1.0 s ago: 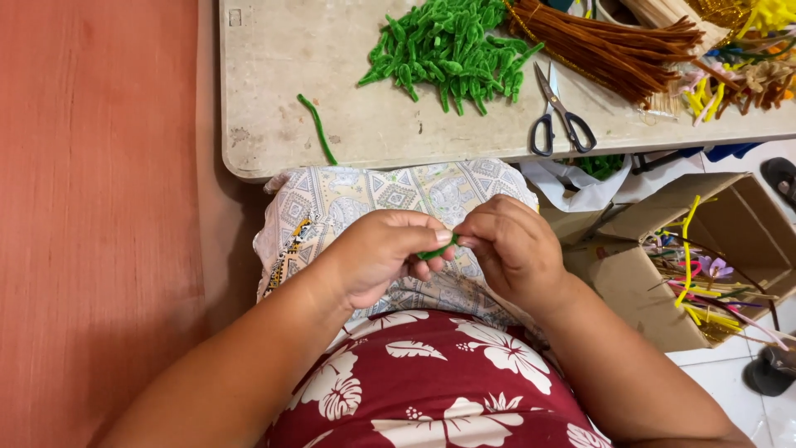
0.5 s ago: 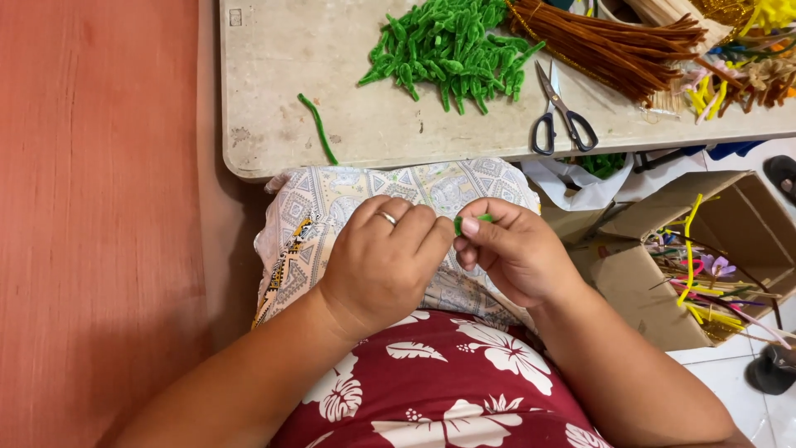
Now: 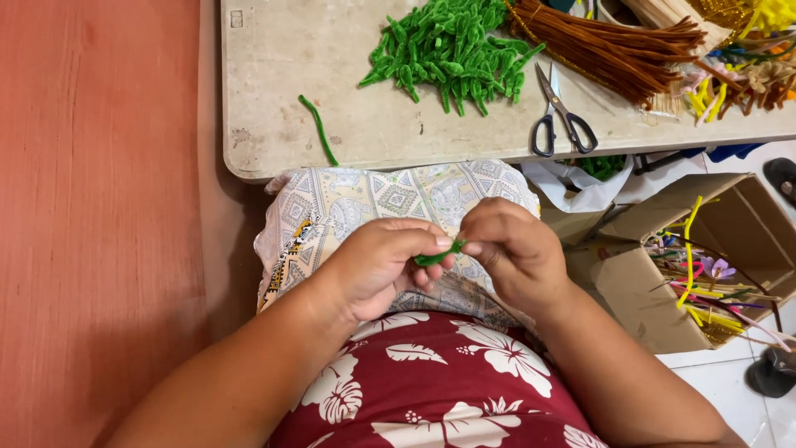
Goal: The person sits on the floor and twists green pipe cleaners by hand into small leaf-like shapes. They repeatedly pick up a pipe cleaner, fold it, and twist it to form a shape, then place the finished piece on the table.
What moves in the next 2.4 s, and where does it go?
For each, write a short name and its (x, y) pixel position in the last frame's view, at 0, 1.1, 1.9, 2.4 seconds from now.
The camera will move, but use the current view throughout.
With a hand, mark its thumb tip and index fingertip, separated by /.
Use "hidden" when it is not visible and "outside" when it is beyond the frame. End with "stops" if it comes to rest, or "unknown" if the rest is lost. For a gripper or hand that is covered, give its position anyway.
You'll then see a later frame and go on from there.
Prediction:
green pipe cleaner leaf: (440, 254) (432, 234) (430, 232) (418, 234)
left hand: (445, 244)/(452, 253) (401, 219)/(427, 238) (431, 225)/(425, 234) (408, 209)/(408, 234)
right hand: (458, 246)/(457, 240) (452, 245)/(457, 239) (435, 247)/(433, 238) (426, 249)/(421, 259)

